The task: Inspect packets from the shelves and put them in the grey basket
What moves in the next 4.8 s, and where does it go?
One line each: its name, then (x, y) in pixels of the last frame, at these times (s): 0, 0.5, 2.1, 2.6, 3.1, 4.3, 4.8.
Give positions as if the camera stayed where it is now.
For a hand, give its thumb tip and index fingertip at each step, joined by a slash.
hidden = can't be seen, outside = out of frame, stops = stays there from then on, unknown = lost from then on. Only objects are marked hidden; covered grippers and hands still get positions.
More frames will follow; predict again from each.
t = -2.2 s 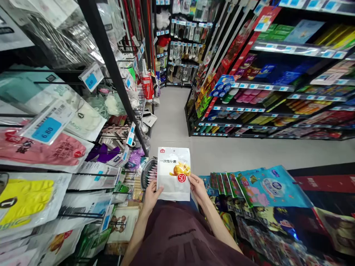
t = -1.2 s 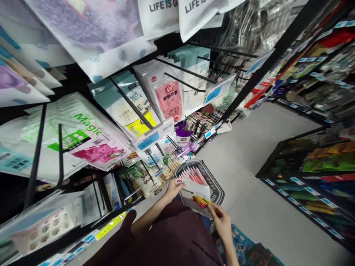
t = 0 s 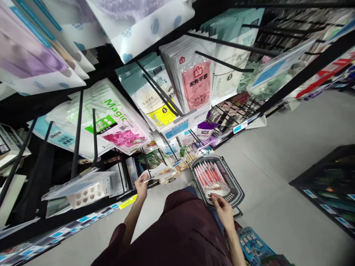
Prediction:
white disposable gloves packet: (161, 174) (159, 175) hidden (148, 143) stops
right hand: (213, 197)/(211, 195) (215, 196)/(213, 195) (218, 201)/(214, 199) (220, 209)/(216, 207) (226, 228)/(222, 224) (233, 229)/(245, 232) (236, 222)/(247, 227)

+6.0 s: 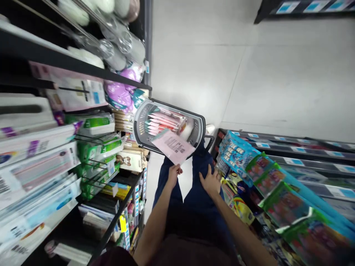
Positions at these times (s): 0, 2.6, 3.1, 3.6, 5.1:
left hand: (179, 164)/(179, 171) outside unknown

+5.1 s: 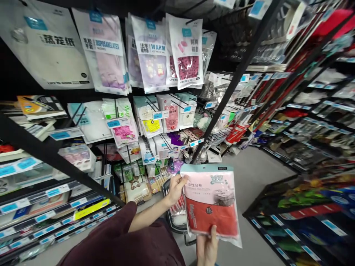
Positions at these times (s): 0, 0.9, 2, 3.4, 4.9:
pink and red tablecloth packet: (211, 203) (196, 200) (149, 199) (161, 171) (164, 190)
right hand: (215, 222)/(217, 215) (196, 222)/(195, 209) (151, 215)/(153, 215) (148, 185)/(162, 187) (151, 194)/(170, 190)

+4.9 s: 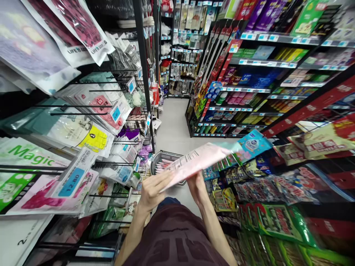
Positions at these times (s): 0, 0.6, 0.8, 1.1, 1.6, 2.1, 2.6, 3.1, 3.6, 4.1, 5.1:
pink and red tablecloth packet: (197, 163) (201, 170) (199, 172) (192, 173) (194, 167) (202, 170) (199, 168) (191, 166) (182, 159) (192, 173) (178, 192)
left hand: (167, 185)/(176, 176) (181, 192)/(176, 169) (176, 188)/(171, 171) (176, 186)/(173, 178) (175, 185)/(172, 176) (181, 200)/(179, 185) (177, 192)/(179, 173) (170, 184)/(175, 173) (163, 178)/(161, 168) (161, 175)/(160, 171) (164, 175)/(164, 182)
right hand: (197, 176)/(193, 160) (215, 175)/(206, 166) (215, 176)/(205, 172) (196, 180)/(200, 171) (203, 175)/(204, 168) (220, 173)/(214, 170) (214, 172)/(212, 168) (200, 175)/(199, 166) (196, 178)/(194, 169) (215, 172)/(210, 165) (193, 170)/(191, 174)

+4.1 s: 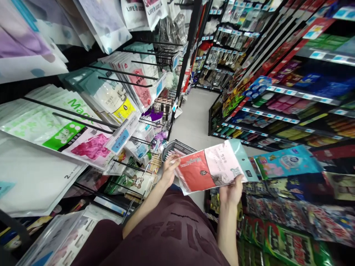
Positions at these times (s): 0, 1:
pink and red tablecloth packet: (214, 167) (194, 180)
left hand: (181, 160)/(179, 156) (185, 161)/(182, 167)
right hand: (241, 174)/(235, 166) (216, 165)/(211, 169)

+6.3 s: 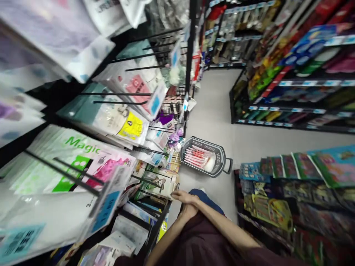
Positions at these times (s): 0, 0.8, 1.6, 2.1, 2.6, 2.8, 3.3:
left hand: (199, 203)/(203, 201) (191, 194)/(191, 193) (198, 168)/(197, 169) (198, 155)/(197, 156) unknown
right hand: (177, 191)/(176, 192) (244, 194)/(243, 195) unknown

